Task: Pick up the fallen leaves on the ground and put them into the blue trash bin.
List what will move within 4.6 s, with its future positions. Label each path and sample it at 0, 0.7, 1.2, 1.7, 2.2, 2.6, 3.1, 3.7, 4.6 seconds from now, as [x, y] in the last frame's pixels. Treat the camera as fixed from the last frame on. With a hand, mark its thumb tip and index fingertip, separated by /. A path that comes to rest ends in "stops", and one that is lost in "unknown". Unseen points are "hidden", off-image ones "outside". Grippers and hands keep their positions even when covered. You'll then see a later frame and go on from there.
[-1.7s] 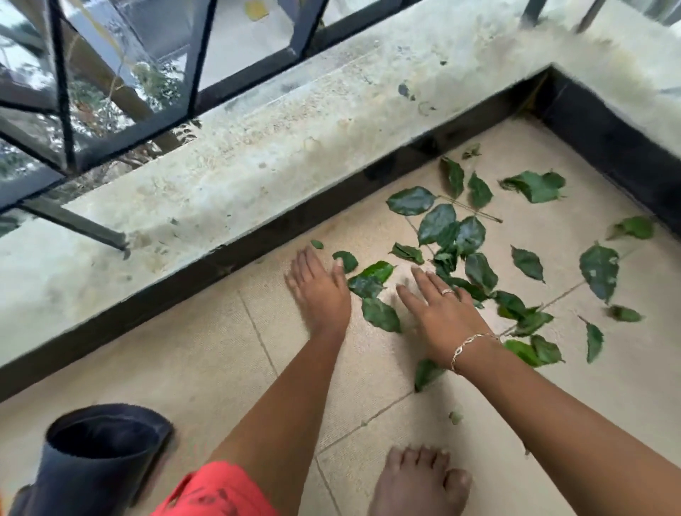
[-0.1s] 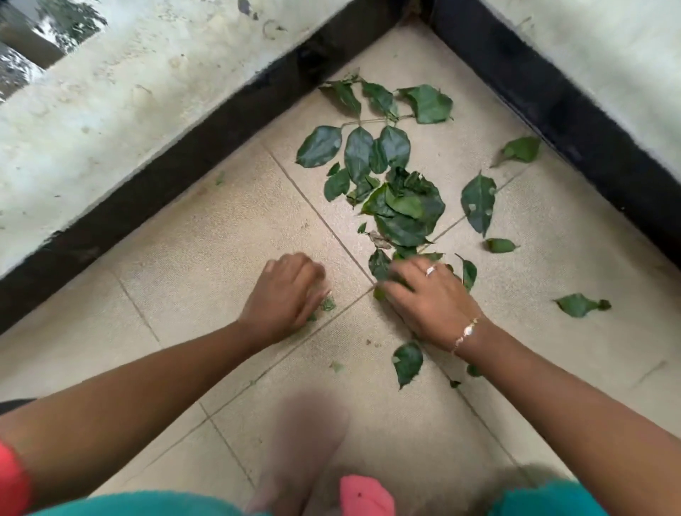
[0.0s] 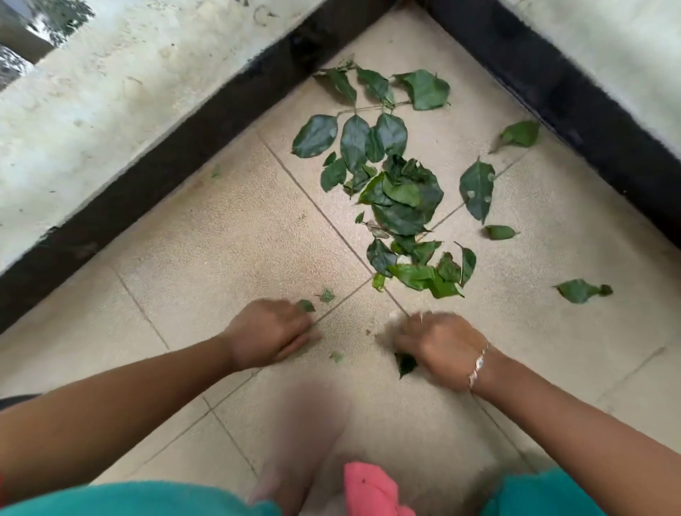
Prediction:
bunch of green leaves: [400, 200] [400, 205] [403, 208] [404, 199] [394, 191] [384, 180] [390, 179] [406, 183] [415, 216]
right hand: [413, 352]/[407, 350] [392, 309]/[370, 267] [420, 317]/[471, 273] [465, 254]/[505, 217] [388, 250]/[441, 199] [376, 237]/[431, 153] [360, 241]/[410, 159] [364, 242]/[413, 162] [418, 105]/[426, 65]

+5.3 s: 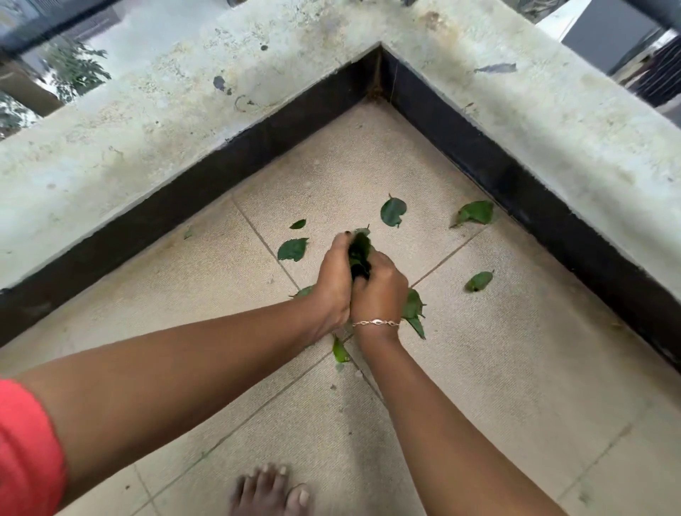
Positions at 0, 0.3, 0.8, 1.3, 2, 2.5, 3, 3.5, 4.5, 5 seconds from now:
bunch of green leaves: [360, 259] [356, 266] [339, 281] [322, 290] [325, 292] [271, 275] [242, 310] [262, 336] [233, 317] [229, 333]
left hand: [360, 235]/[372, 252] [365, 227]/[352, 247] [350, 217]/[321, 239] [299, 456]/[281, 496] [303, 470]/[276, 508] [308, 458]/[279, 464] [311, 479]/[292, 442] [299, 502]/outside [293, 474]/[283, 495] outside/[281, 506]
right hand: [374, 274]/[361, 252] [341, 285]/[343, 291] [366, 308]/[394, 236] [386, 306]/[376, 300] [431, 291]/[466, 262] [334, 275]/[392, 209] [294, 342]/[269, 288] [265, 308]/[259, 296] [297, 330]/[343, 257] [305, 359]/[290, 340]

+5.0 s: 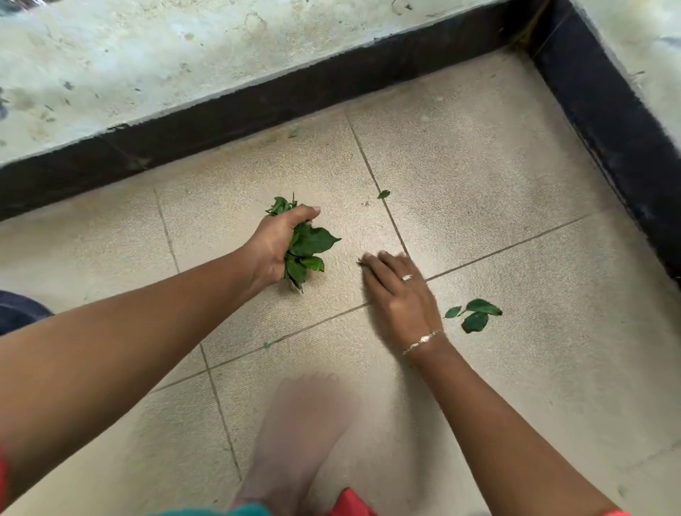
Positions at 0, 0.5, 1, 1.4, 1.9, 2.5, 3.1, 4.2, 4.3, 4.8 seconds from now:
bunch of green leaves: [304, 244] [322, 256] [344, 275] [342, 265] [322, 262] [345, 273] [386, 329] [526, 436] [566, 507] hidden
left hand: [335, 426]/[321, 414] [339, 416]/[319, 417] [348, 417]/[334, 379] [367, 392]/[358, 360] [345, 240]/[348, 244] [370, 256]/[367, 257] [436, 306]/[437, 323] [549, 388]/[550, 411] [581, 437]/[580, 460] unknown
right hand: [376, 288]/[367, 265] [386, 285]/[427, 249] [410, 280]/[407, 271] [363, 248]/[377, 229] [390, 222]/[379, 187] [425, 354]/[420, 346] [422, 315]/[448, 306] [561, 474]/[599, 492] outside unknown

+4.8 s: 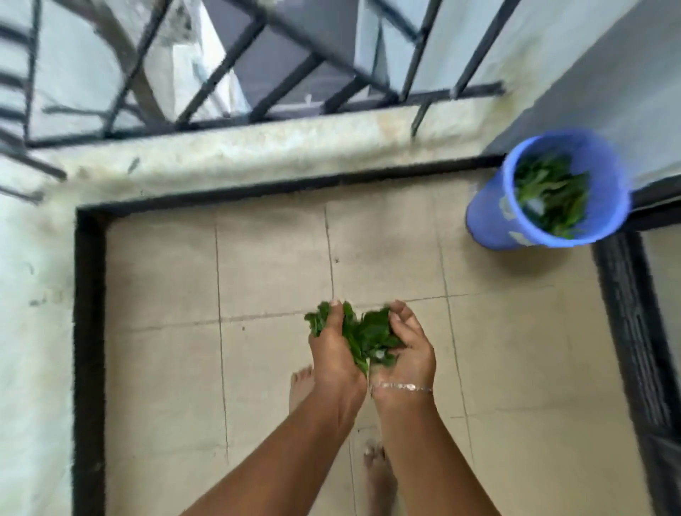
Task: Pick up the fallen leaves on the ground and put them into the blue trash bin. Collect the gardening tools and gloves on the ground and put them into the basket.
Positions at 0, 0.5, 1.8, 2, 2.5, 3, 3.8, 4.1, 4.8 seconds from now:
bunch of green leaves: [362, 334] [548, 255] [521, 205] [513, 210] [553, 202] [553, 202] [553, 202] hidden hidden
left hand: [340, 300]/[354, 310] [538, 218]/[530, 229] [492, 216]/[524, 189] [489, 220]/[516, 193] [507, 215]/[535, 184] [594, 260]/[621, 236] outside outside unknown
right hand: [383, 318]/[389, 306] [586, 246]/[607, 233] [518, 228]/[532, 198] [512, 225]/[521, 201] [571, 204]/[592, 181] [569, 346]/[615, 337] unknown

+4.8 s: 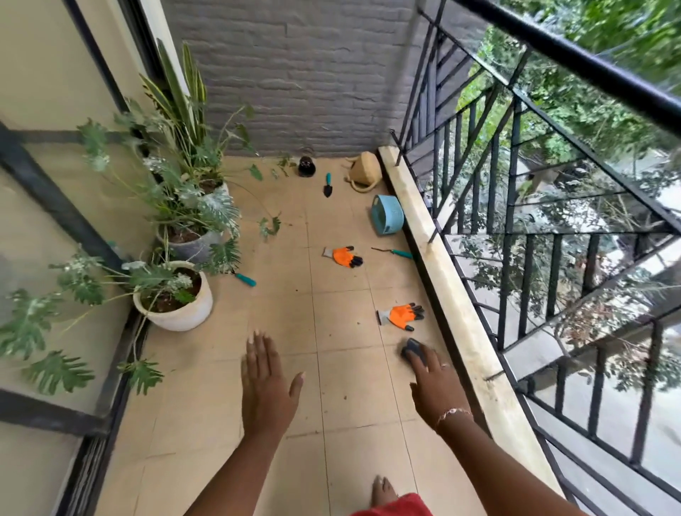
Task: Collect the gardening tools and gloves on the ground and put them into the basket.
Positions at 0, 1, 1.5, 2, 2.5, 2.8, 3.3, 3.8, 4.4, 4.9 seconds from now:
left hand: [300, 362]/[266, 342] [322, 227]/[299, 217] [292, 166]/[274, 159] [311, 107]/[298, 98] [318, 85]/[312, 79] [324, 81]/[321, 77] [343, 82]/[343, 83] [351, 135]/[350, 137] [364, 165]/[363, 161] [354, 166]/[354, 163]
right hand: [415, 415]/[413, 370] [393, 246]/[379, 224] [357, 176]/[350, 157] [353, 135]/[348, 126] [361, 101]/[357, 95] [361, 96]/[359, 90] [363, 99]/[364, 94] [355, 160]/[358, 156] [347, 196]/[355, 191] [356, 181]/[359, 184]

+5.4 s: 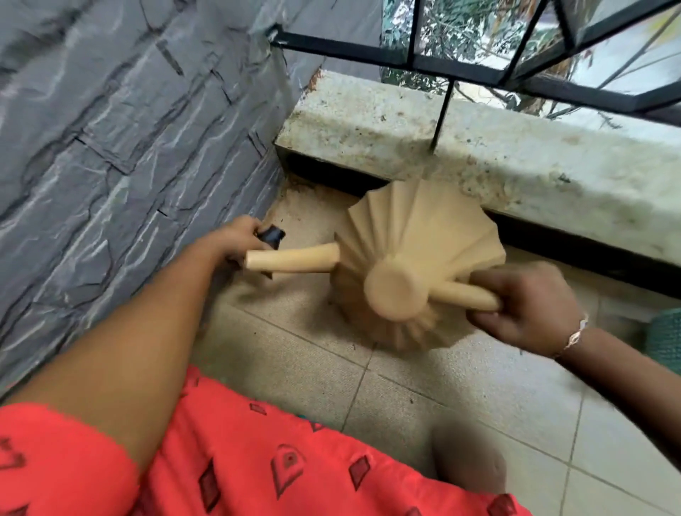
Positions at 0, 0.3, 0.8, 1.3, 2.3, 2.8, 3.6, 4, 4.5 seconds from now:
beige watering can: [415, 266] [430, 285] [430, 279] [430, 277] [436, 267] [561, 261] hidden hidden hidden
black sprinkler nozzle: [266, 243] [249, 206] [269, 207] [309, 195] [329, 184] [345, 175] hidden hidden hidden
left hand: [274, 255]/[271, 242] [266, 202]/[252, 177] [286, 219]/[300, 186] [310, 205]/[334, 177] [358, 191]/[362, 168] [411, 66]/[371, 85] unknown
right hand: [472, 311]/[469, 306] [478, 281]/[492, 282] [477, 279]/[498, 283] [493, 285]/[493, 281] [472, 276]/[486, 286] [631, 312]/[642, 317] unknown

